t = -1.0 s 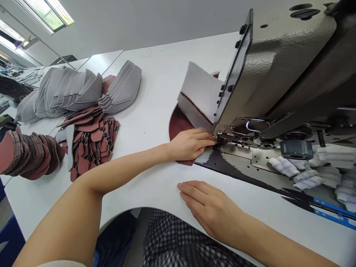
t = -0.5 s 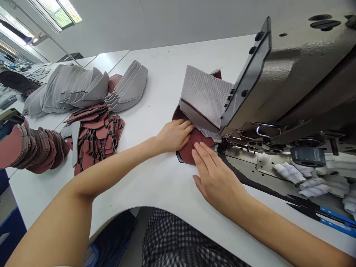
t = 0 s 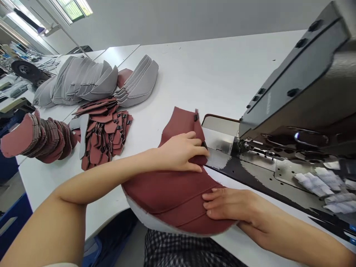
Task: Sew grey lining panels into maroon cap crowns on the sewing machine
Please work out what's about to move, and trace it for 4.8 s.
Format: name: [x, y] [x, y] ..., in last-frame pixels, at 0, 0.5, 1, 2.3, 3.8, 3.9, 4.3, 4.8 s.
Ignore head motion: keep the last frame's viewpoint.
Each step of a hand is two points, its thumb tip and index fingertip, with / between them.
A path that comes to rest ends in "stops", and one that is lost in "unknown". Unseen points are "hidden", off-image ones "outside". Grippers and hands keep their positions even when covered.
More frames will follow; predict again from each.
maroon cap crown with grey backing: [175, 180] [181, 180] [177, 182] [194, 152] hidden hidden hidden [200, 137]
rounded grey lining panel with maroon face: [18, 137] [18, 137] [18, 137] [18, 137] outside outside [209, 189] [217, 240]
left hand: [202, 171]/[208, 157] [198, 183]/[204, 149] [200, 179]/[197, 144] [222, 167]/[226, 155] [20, 139]/[24, 138] outside/[6, 124] [151, 143]/[161, 133] [275, 227]/[280, 199]
right hand: [238, 209]/[210, 216] [242, 221]/[216, 214] unknown

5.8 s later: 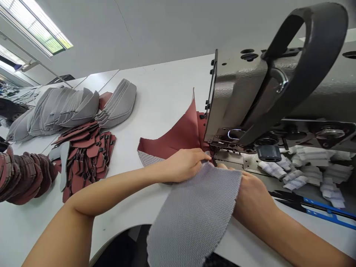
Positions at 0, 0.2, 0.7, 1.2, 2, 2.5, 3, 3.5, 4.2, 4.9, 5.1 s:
maroon cap crown with grey backing: [179, 139] [179, 138] [179, 139] [178, 141] [178, 139] [180, 137] [182, 133] [184, 131] stops
rounded grey lining panel with maroon face: [195, 215] [198, 213] [195, 208] [187, 193] [184, 194] [183, 194] [187, 184] [186, 181] [185, 181] [187, 183] [187, 183]
left hand: [200, 162]/[213, 161] [206, 167]/[204, 164] [204, 170]/[207, 164] [202, 167]/[208, 164] [203, 168]/[207, 162] [203, 167]/[207, 164] [206, 157]/[209, 155] [206, 156]/[208, 156] [207, 156]/[209, 156] [207, 155]/[209, 153] [207, 155]/[209, 153]
right hand: [227, 179]/[214, 178] [225, 179]/[209, 175] [221, 185]/[216, 189] [219, 184]/[218, 187] [221, 183]/[212, 183] [224, 182]/[212, 184] unknown

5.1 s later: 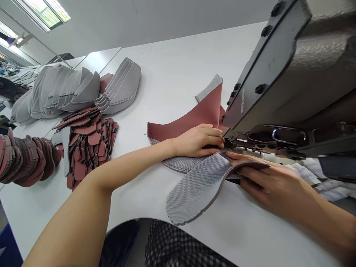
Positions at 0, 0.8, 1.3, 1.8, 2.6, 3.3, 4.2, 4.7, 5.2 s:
maroon cap crown with grey backing: [195, 121] [192, 125] [193, 127] [193, 126] [192, 127] [200, 127] [191, 135] [190, 131] [192, 116]
rounded grey lining panel with maroon face: [199, 187] [236, 206] [234, 207] [233, 208] [233, 208] [184, 148] [206, 153] [204, 151] [196, 145]
left hand: [221, 153]/[223, 150] [227, 167]/[221, 152] [228, 174]/[222, 156] [226, 174]/[223, 155] [226, 175]/[226, 154] [205, 168]/[217, 161] [225, 170]/[225, 170] [213, 172]/[226, 169] [216, 164]/[225, 161]
right hand: [242, 173]/[232, 171] [266, 153]/[256, 164] [266, 156]/[261, 162] [266, 156]/[262, 163] [257, 172]/[249, 172] unknown

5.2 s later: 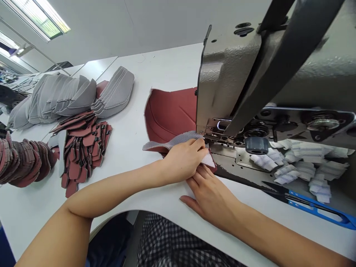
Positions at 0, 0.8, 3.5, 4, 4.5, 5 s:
maroon cap crown with grey backing: [175, 117] [178, 107] [192, 86] [176, 118] [173, 126] [177, 122]
rounded grey lining panel with maroon face: [179, 142] [175, 145] [180, 121] [174, 167] [175, 182] [181, 176]
left hand: [196, 158]/[205, 156] [194, 162]/[209, 160] [196, 124]/[203, 124] [194, 147]/[192, 133] [198, 161]/[193, 140] [208, 156]/[198, 141]
right hand: [182, 197]/[183, 177] [168, 192]/[176, 171] [222, 162]/[208, 157] [223, 165]/[210, 161] [219, 164]/[205, 159] [221, 164]/[205, 162]

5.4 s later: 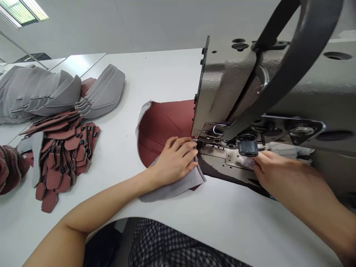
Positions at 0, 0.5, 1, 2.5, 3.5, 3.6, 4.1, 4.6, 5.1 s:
rounded grey lining panel with maroon face: [174, 182] [165, 165] [167, 165] [171, 157] [169, 160] [169, 159] [169, 159] [171, 160] [170, 155]
small white fabric label: hidden [211, 168] [211, 174] [199, 165] [200, 164] [201, 164] [201, 164] [200, 161] [198, 163]
left hand: [196, 162]/[197, 153] [211, 177]/[209, 164] [215, 210]/[212, 202] [182, 167]/[195, 161] [185, 174]/[196, 165] [186, 174]/[197, 165] [193, 179]/[196, 167] [194, 192]/[195, 171] [178, 172]/[189, 169]
right hand: [258, 161]/[263, 172] [217, 168]/[214, 171] [219, 170]/[210, 172] [197, 167]/[196, 160] [200, 167]/[198, 163] [200, 167]/[198, 164] [201, 168]/[198, 163] [204, 169]/[198, 158] [202, 170]/[197, 160]

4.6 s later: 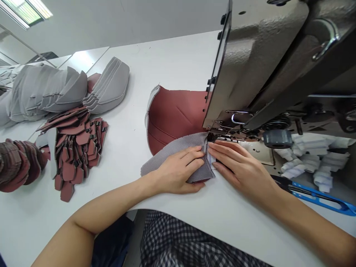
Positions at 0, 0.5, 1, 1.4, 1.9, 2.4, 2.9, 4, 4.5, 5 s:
maroon cap crown with grey backing: [175, 117] [174, 117] [173, 117] [174, 118] [175, 117] [175, 119] [175, 118] [181, 107] stops
rounded grey lining panel with maroon face: [179, 154] [179, 149] [179, 151] [178, 154] [180, 155] [180, 157] [180, 155] [181, 145] [177, 147] [177, 147]
small white fabric label: [211, 154] [209, 157] [211, 155] [212, 157] [210, 156] [209, 156] [206, 153] [208, 142] [209, 145] [211, 150]
left hand: [204, 186]/[205, 165] [187, 166]/[199, 163] [202, 181]/[200, 172] [200, 165]/[203, 161] [200, 164]/[205, 156] [202, 165]/[205, 159] [203, 166]/[206, 152] [205, 155]/[207, 144] [210, 177]/[201, 161] [203, 166]/[207, 161]
right hand: [216, 163]/[209, 151] [213, 164]/[207, 154] [216, 164]/[209, 155] [223, 167]/[210, 160] [220, 167]/[207, 162] [230, 164]/[206, 159] [226, 167]/[204, 162] [226, 159]/[208, 151] [213, 154]/[215, 159] [218, 154]/[217, 160]

